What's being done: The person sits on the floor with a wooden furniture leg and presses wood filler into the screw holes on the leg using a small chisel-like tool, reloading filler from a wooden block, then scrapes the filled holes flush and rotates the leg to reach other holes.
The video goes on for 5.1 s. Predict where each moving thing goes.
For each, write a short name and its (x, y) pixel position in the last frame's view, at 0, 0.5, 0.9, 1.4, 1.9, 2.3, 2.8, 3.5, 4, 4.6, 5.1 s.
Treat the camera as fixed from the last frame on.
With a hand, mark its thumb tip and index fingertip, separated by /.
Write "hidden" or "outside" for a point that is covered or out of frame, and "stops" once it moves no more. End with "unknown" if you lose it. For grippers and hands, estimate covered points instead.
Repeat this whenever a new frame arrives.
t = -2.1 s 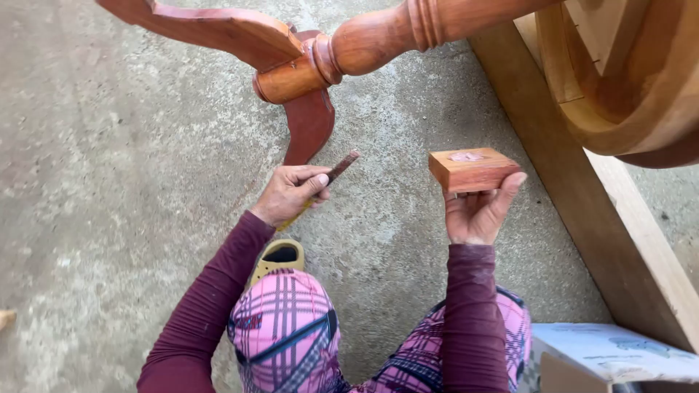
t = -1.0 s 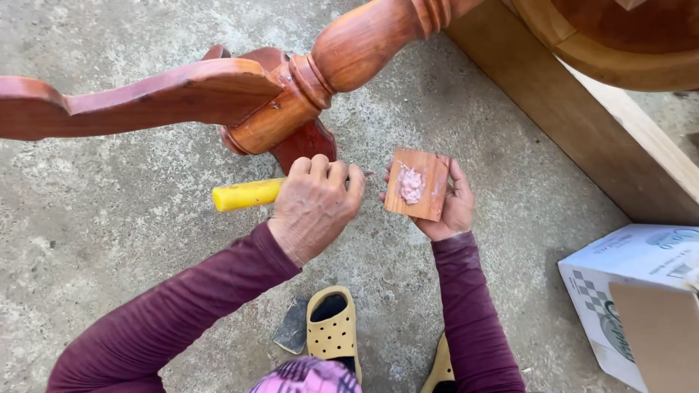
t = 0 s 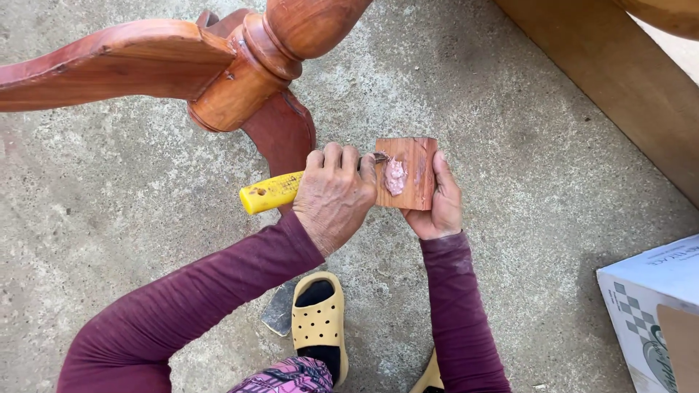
yellow-handled chisel: (297, 184) (301, 192) (290, 197) (322, 192) (285, 146) (291, 130) (290, 132) (288, 158) (287, 159) (289, 161) (331, 157)
wooden block with pink filler: (405, 172) (404, 173) (413, 166) (389, 185) (374, 196) stops
left hand: (359, 181)/(360, 154) (359, 185)/(357, 164) (332, 198)/(348, 191) (329, 200)/(348, 184) (287, 146)/(284, 123) (302, 136)/(296, 112) (301, 125)/(296, 104) (303, 124)/(296, 102) (297, 123)/(293, 102) (295, 136)/(286, 118) (320, 138)/(312, 133)
right hand: (444, 153)/(410, 141) (439, 156)/(409, 143) (451, 152)/(423, 137) (427, 173)/(395, 167) (406, 178)/(389, 179) (413, 175)/(414, 169) (379, 173)/(385, 157) (365, 176)/(371, 161) (366, 177)/(372, 161) (342, 192)/(346, 166) (323, 166)/(327, 134)

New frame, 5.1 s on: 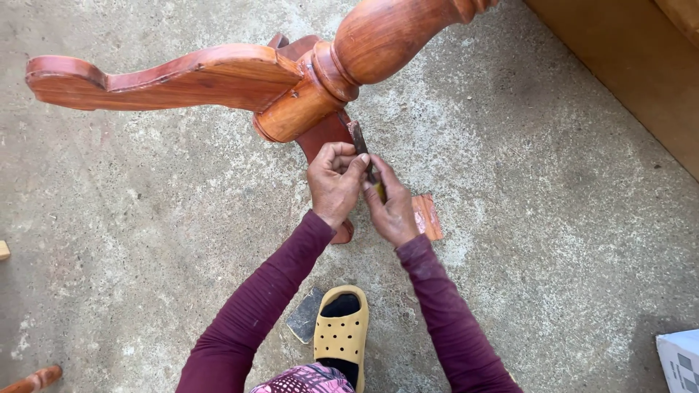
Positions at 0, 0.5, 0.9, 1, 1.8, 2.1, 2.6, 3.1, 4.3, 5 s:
yellow-handled chisel: (371, 175) (389, 127) (380, 109) (379, 107) (375, 93) (390, 98) (384, 96) (381, 93) (383, 126) (379, 128)
left hand: (363, 156)/(356, 151) (342, 184)/(344, 183) (330, 193)/(333, 189) (328, 192)/(332, 187) (321, 193)/(323, 189) (323, 193)/(326, 187) (324, 195)/(326, 189) (324, 195)/(326, 190) stops
right hand: (362, 183)/(369, 153) (378, 126)/(375, 122) (370, 115)/(368, 111) (369, 115)/(366, 110) (363, 105)/(361, 102) (379, 106)/(377, 103) (369, 108)/(369, 101) (369, 106)/(370, 100) (366, 124)/(372, 122) (364, 124)/(370, 122)

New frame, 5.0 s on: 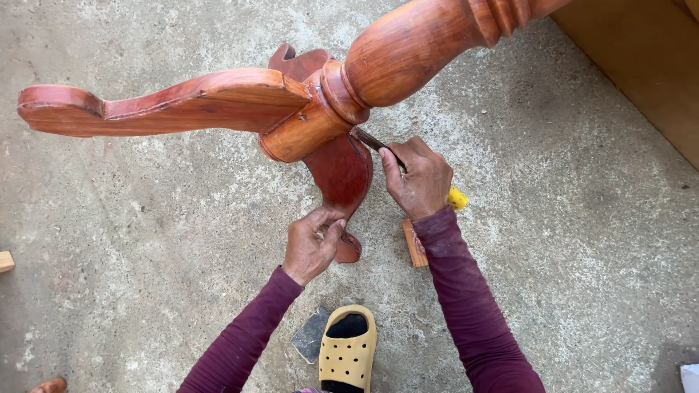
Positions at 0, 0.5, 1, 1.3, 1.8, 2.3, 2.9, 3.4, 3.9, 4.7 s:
yellow-handled chisel: (404, 166) (409, 166) (431, 159) (407, 202) (380, 228) (361, 247) (376, 259) (372, 272) stops
three-legged wooden pedestal table: (400, 57) (400, 57) (400, 57) (400, 57) (400, 57) (400, 57) (400, 57) (400, 57) (421, 47) (433, 56)
left hand: (340, 222)/(343, 217) (343, 224)/(345, 219) (337, 229)/(341, 223) (360, 237)/(358, 218) (395, 250)/(396, 244) (363, 258)/(359, 244) (376, 267)/(375, 246) (125, 134)/(108, 120) (136, 89)/(136, 105) (120, 120)/(129, 121)
right hand: (382, 150)/(389, 148) (392, 150)/(396, 149) (417, 138)/(422, 138) (406, 179)/(403, 179) (390, 204)/(390, 198) (513, 208)/(524, 191) (493, 216)/(505, 195) (571, 105)/(588, 79) outside outside

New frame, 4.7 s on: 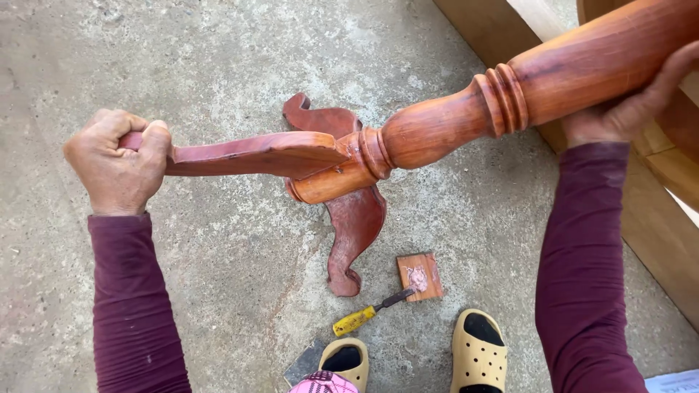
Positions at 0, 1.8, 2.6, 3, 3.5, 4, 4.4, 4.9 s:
three-legged wooden pedestal table: (431, 131) (479, 202) (491, 244) (486, 235) (458, 235) (457, 234) (465, 227) (418, 235)
left hand: (145, 136)/(153, 139) (149, 350)/(146, 359) (268, 160)/(271, 184) (266, 133)/(282, 143) (222, 128)/(194, 101) (190, 169)/(203, 192) (142, 234)/(153, 234) unknown
right hand: (689, 62)/(653, 15) (164, 87)/(144, 143) (417, 232)/(389, 244) (540, 184)/(507, 173) outside/(697, 153) outside/(685, 125) outside outside/(677, 89)

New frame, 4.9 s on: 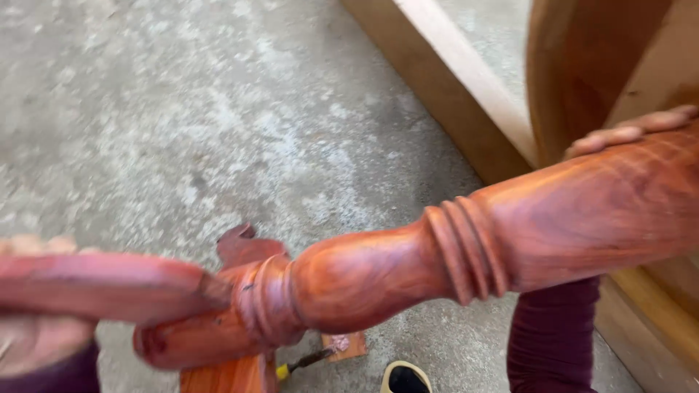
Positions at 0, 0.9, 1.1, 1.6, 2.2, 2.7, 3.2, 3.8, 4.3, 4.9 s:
yellow-handled chisel: (286, 370) (286, 370) (286, 370) (286, 370) (286, 370) (286, 370) (286, 370) (328, 334) (218, 369) outside
wooden block with pink filler: (344, 344) (344, 344) (344, 344) (344, 344) (344, 344) (344, 344) (344, 344) (344, 344) (265, 364) (151, 392)
three-legged wooden pedestal table: (358, 278) (403, 210) (399, 212) (403, 219) (429, 227) (424, 200) (423, 182) stops
right hand: (637, 192)/(608, 144) (464, 184)/(440, 164) (562, 167)/(521, 140) (559, 210)/(540, 170) (518, 215)/(547, 212) (524, 207)/(547, 178) (530, 241)/(500, 188) (374, 339)/(364, 267) (334, 335)/(340, 276) (211, 372)/(198, 323)

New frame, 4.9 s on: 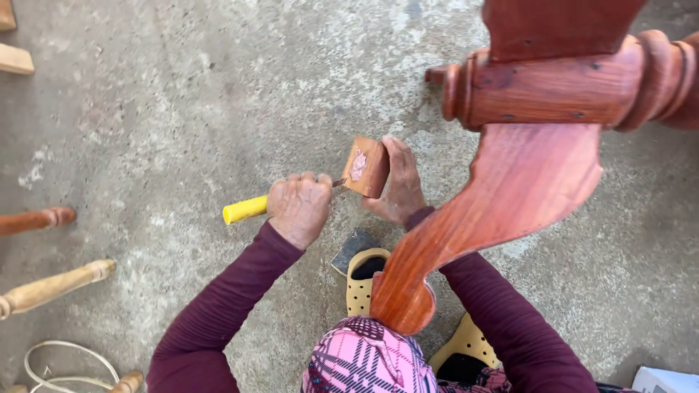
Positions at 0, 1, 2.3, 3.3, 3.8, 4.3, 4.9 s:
yellow-handled chisel: (278, 200) (283, 197) (369, 137) (427, 127) (427, 130) (414, 141) (428, 144)
wooden block with pink filler: (366, 167) (356, 172) (411, 177) stops
three-legged wooden pedestal table: (683, 82) (683, 82) (683, 82) (677, 60) (673, 65) (667, 68) (669, 70)
left hand: (318, 191)/(317, 190) (327, 197)/(324, 198) (374, 142)/(386, 114) (420, 138)/(467, 107) (423, 133)/(467, 107) (406, 144)/(452, 113) (441, 163)/(471, 116)
right hand: (366, 196)/(385, 138) (355, 203)/(372, 146) (523, 164)/(513, 151) outside outside outside outside

